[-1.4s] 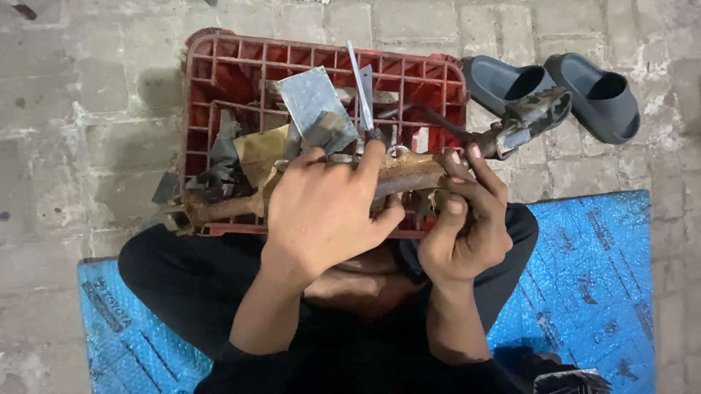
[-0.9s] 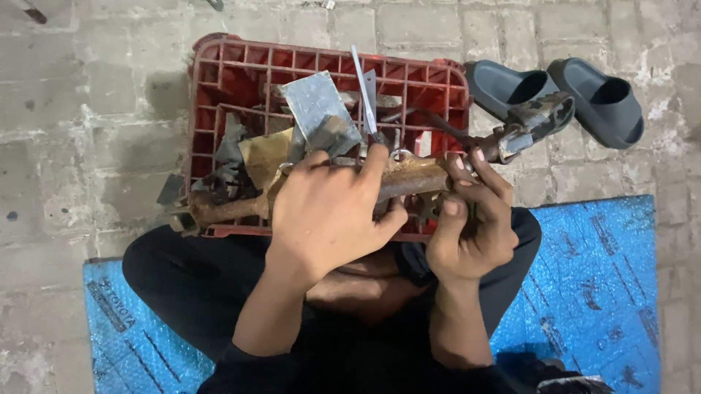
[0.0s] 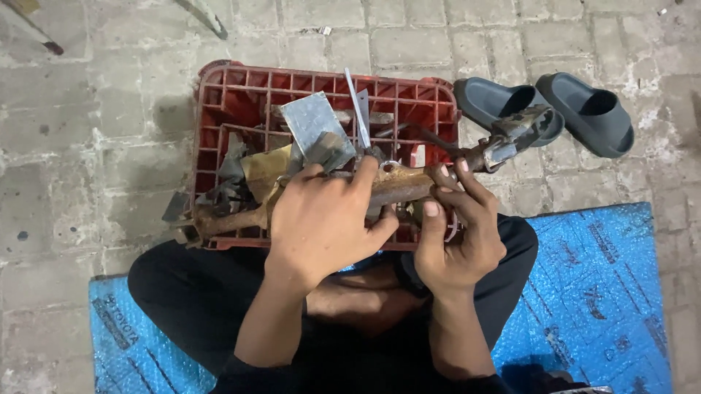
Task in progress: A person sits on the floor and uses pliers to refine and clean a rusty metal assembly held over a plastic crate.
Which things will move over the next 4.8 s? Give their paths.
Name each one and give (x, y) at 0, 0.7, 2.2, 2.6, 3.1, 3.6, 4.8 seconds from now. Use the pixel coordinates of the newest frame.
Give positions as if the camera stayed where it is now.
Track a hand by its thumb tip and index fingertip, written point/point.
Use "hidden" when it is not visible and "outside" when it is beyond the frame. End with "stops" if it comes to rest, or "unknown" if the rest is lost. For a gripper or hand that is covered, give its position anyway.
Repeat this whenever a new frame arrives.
left hand: (383, 208)/(359, 166) (382, 207)/(358, 158) (378, 210)/(358, 164) (380, 209)/(359, 161) (379, 213)/(358, 168) (378, 212)/(359, 168) (397, 208)/(358, 174)
right hand: (429, 201)/(444, 194) (430, 203)/(443, 196) (417, 207)/(437, 199) (422, 206)/(438, 199) (415, 206)/(437, 200) (420, 209)/(439, 199) (413, 223)/(437, 197)

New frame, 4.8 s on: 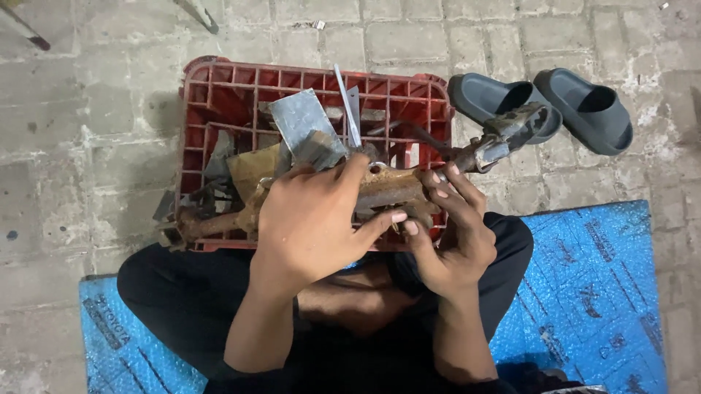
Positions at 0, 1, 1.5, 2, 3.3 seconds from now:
right hand: (410, 222)/(434, 195) (407, 210)/(433, 174) (412, 211)/(438, 174) (409, 211)/(433, 176) (420, 202)/(426, 174)

